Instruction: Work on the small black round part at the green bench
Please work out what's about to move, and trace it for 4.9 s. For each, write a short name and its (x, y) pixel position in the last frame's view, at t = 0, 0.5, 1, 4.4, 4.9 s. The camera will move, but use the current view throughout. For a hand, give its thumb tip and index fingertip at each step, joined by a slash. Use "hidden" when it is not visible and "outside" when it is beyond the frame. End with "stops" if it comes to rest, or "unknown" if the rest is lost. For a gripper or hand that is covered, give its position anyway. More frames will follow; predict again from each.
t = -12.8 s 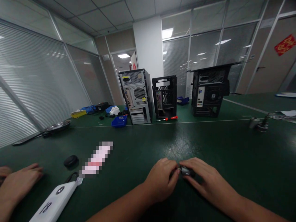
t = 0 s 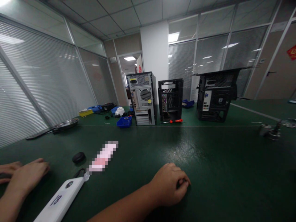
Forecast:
small black round part with a silver centre: hidden hidden (194, 179) (247, 165) hidden
left hand: (187, 186)/(190, 187) (187, 187)/(191, 186) (188, 182)/(183, 184) (191, 187)/(187, 189) (182, 176)/(183, 178)

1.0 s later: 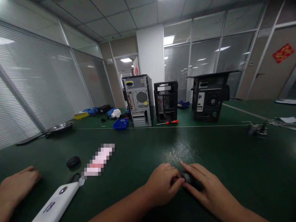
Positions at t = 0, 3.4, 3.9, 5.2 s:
small black round part with a silver centre: (188, 178) (237, 162) hidden (186, 191)
left hand: (182, 181)/(178, 184) (185, 186)/(182, 188) (177, 176)/(178, 178) (189, 201)/(188, 185)
right hand: (187, 184)/(179, 165) (221, 161)/(216, 160) (185, 194)/(179, 197) (191, 186)/(185, 192)

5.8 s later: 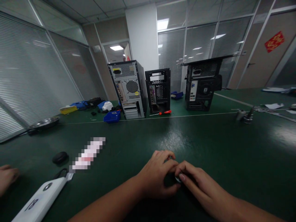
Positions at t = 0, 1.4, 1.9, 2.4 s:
small black round part with a silver centre: (177, 179) (175, 177) (181, 174) (181, 173)
left hand: (178, 188)/(178, 173) (176, 183)/(171, 169) (179, 179)/(178, 171) (176, 174)/(177, 171)
right hand: (179, 176)/(175, 180) (174, 184)/(168, 175) (178, 179)/(172, 163) (178, 181)/(174, 164)

